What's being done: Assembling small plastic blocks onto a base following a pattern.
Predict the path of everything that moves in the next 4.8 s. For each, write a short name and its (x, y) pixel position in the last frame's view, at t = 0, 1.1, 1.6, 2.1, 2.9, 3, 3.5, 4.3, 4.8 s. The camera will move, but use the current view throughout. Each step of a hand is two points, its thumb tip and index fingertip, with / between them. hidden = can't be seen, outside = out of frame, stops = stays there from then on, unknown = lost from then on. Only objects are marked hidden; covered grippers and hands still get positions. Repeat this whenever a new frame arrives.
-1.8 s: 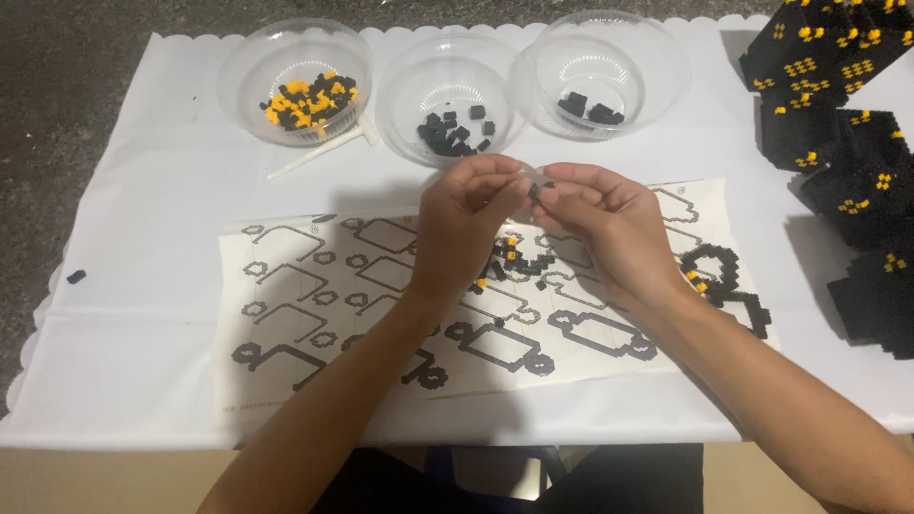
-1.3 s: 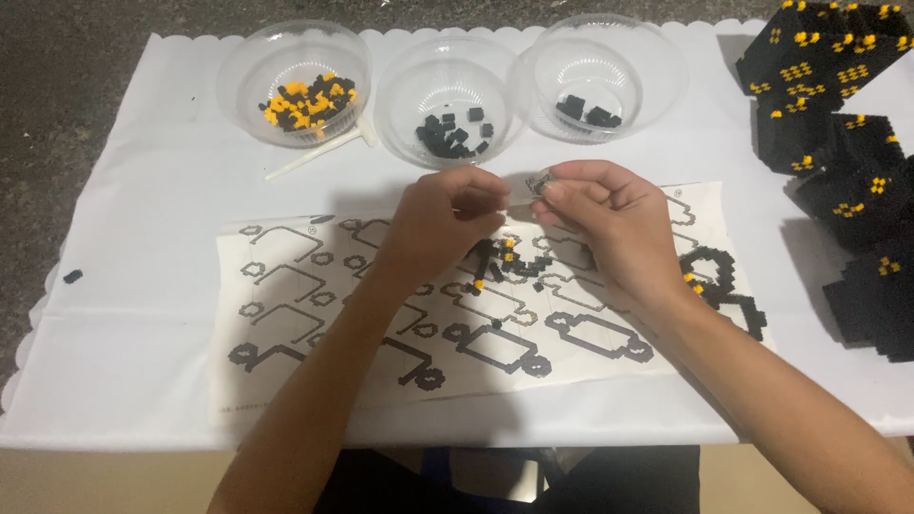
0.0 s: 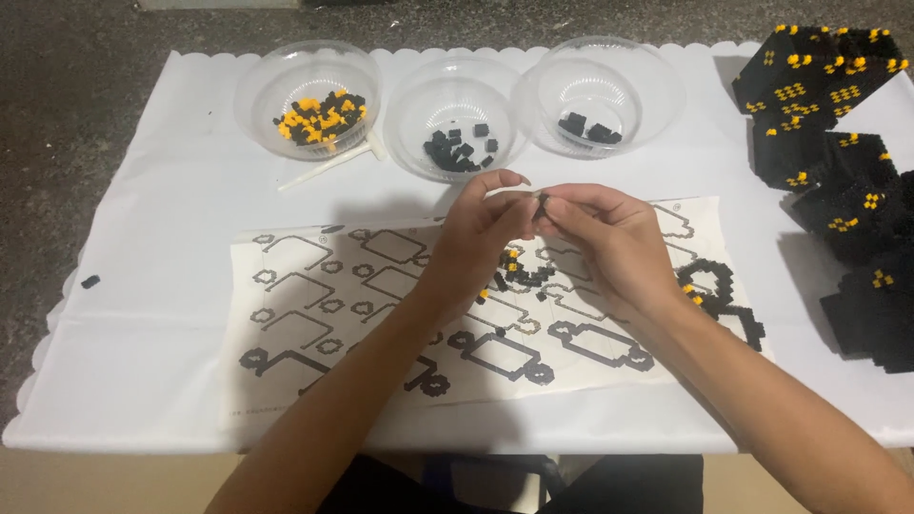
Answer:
left hand: (530, 199)/(521, 189) (532, 203)/(531, 185) (536, 200)/(535, 186) (525, 191)/(528, 183) (523, 189)/(532, 183) (527, 199)/(535, 193) (537, 216)/(547, 205) (533, 225)/(548, 206) (530, 230)/(550, 212)
right hand: (554, 208)/(546, 196) (545, 210)/(538, 195) (549, 216)/(549, 194) (547, 215)/(550, 191) (540, 223)/(546, 183) (538, 226)/(542, 185) (527, 246)/(524, 231) (530, 240)/(517, 232) (526, 243)/(511, 235)

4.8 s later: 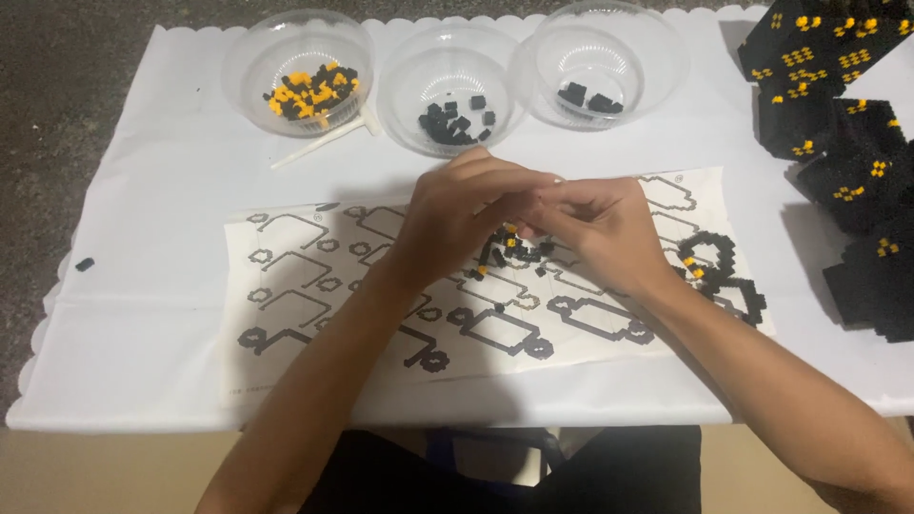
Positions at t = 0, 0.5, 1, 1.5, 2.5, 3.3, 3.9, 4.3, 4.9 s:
small black block cluster: hidden hidden (525, 192) (544, 191) hidden hidden hidden hidden hidden
small black and yellow block cluster: (517, 247) (517, 247) (517, 247) (517, 247) (539, 194) (540, 177) stops
left hand: (529, 199)/(549, 180) (537, 174)/(542, 137) (540, 200)/(559, 168) (491, 208)/(512, 195) (533, 182)/(532, 164) (531, 175)/(543, 158) (535, 189)/(547, 161) (527, 178)/(533, 156) (535, 183)/(534, 152)
right hand: (525, 214)/(509, 206) (523, 196)/(519, 182) (532, 201)/(526, 194) (546, 212)/(535, 199) (545, 200)/(531, 200) (548, 192)/(535, 191) (545, 198)/(537, 211) (541, 179)/(532, 190) (545, 193)/(535, 148)

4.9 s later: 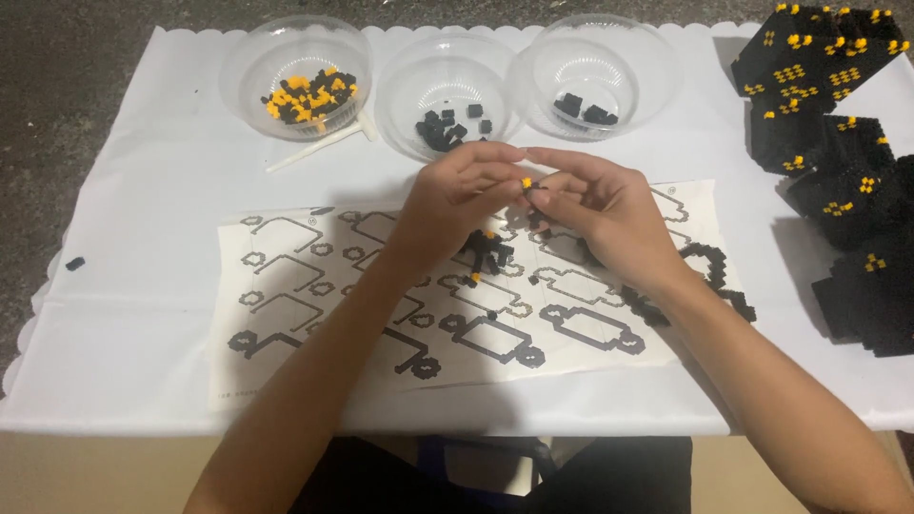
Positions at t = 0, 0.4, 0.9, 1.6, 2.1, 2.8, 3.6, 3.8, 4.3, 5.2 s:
small black and yellow block cluster: (531, 187) (528, 189) (526, 188) (523, 199) (534, 197) (529, 210) (522, 221) (521, 225) (531, 187) (517, 201)
left hand: (526, 191)/(525, 160) (519, 186)/(518, 166) (515, 182)/(513, 162) (522, 199)/(525, 175) (524, 198)/(522, 177) (526, 218)/(528, 195) (512, 221)/(528, 207) (513, 225)/(525, 209) (493, 239)/(498, 205) (511, 206)/(516, 185)
right hand: (535, 202)/(526, 157) (533, 204)/(527, 153) (529, 208)/(529, 147) (526, 222)/(524, 157) (522, 217)/(513, 216) (522, 229)/(509, 231) (517, 238)/(504, 243) (516, 244)/(503, 249) (535, 201)/(516, 203) (520, 212)/(515, 215)

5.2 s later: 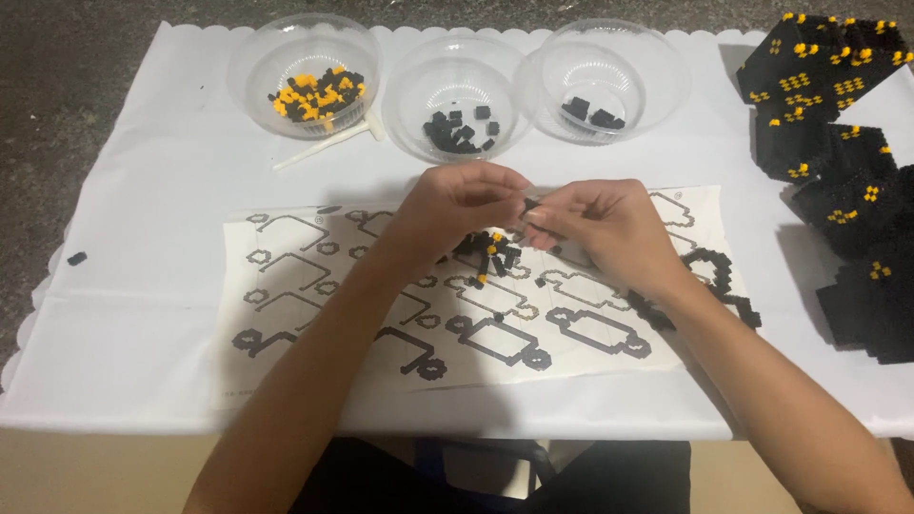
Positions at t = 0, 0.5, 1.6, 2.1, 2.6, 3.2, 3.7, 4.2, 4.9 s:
left hand: (526, 210)/(530, 190) (522, 205)/(530, 188) (520, 195)/(527, 178) (526, 196)/(527, 168) (527, 191)/(543, 179) (500, 226)/(517, 182) (524, 184)/(531, 173) (528, 201)/(526, 182) (538, 216)/(542, 202)
right hand: (533, 217)/(527, 220) (533, 219)/(526, 219) (546, 218)/(537, 201) (543, 216)/(526, 224) (535, 210)/(519, 221) (544, 215)/(528, 208) (539, 224)/(527, 212) (540, 207)/(530, 209) (539, 218)/(543, 197)

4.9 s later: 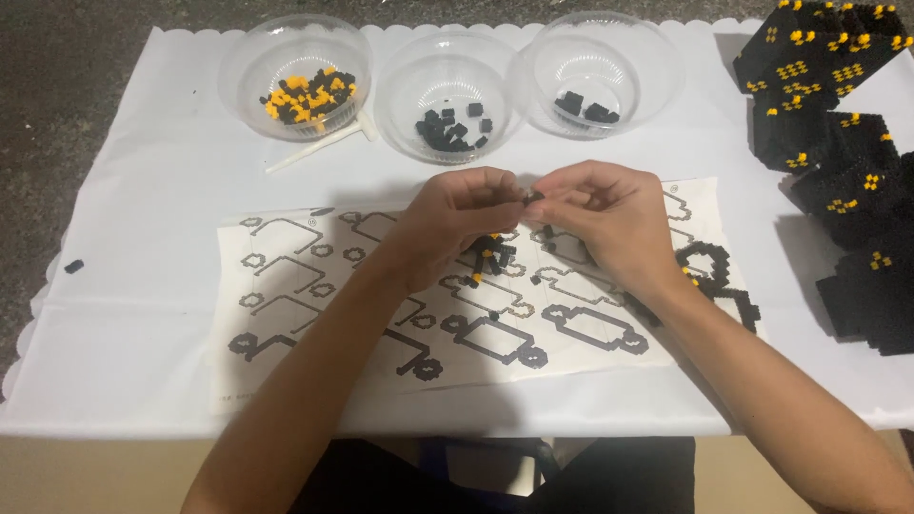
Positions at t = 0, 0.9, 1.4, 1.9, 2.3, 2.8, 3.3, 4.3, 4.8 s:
black rectangular block frame: (597, 252) (597, 252) (597, 252) (597, 252) (597, 252) (597, 252) (597, 252) (578, 246) (545, 223)
left hand: (527, 212)/(531, 198) (492, 215)/(495, 184) (522, 203)/(520, 180) (518, 189)/(517, 148) (460, 226)/(477, 207) (441, 232)/(470, 207) (427, 243)/(455, 217) (494, 231)/(506, 228) (525, 214)/(525, 185)
right hand: (528, 214)/(532, 193) (528, 217)/(536, 190) (523, 212)/(528, 195) (528, 203)/(541, 167) (523, 235)/(506, 221) (529, 240)/(505, 224) (571, 206)/(559, 196) (561, 234)/(552, 204) (549, 196)/(550, 162)

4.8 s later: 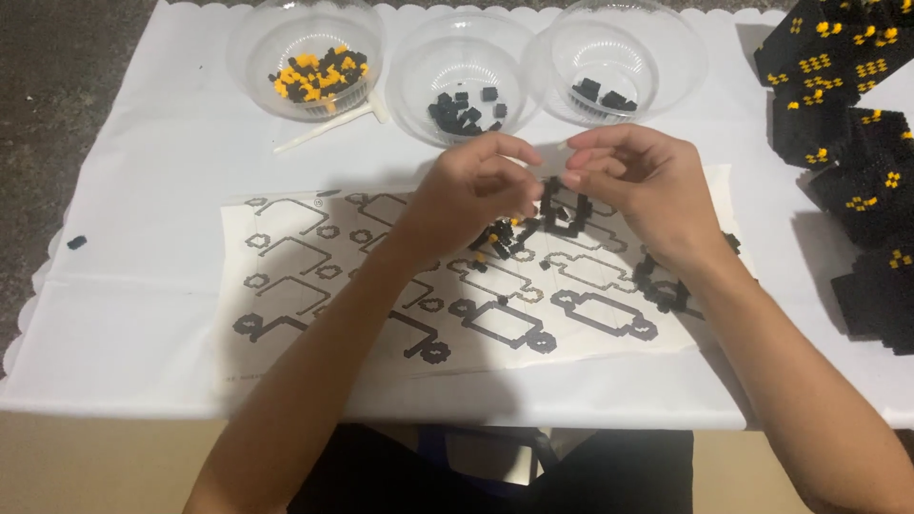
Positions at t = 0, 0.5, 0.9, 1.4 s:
black rectangular block frame: (566, 207) (557, 185) (559, 179) (561, 175)
left hand: (542, 199)/(543, 169) (536, 176)/(529, 139) (537, 176)/(533, 139) (534, 168)/(535, 140)
right hand: (567, 181)/(569, 147) (550, 177)/(541, 164) (578, 166)/(557, 158) (564, 172)/(552, 168)

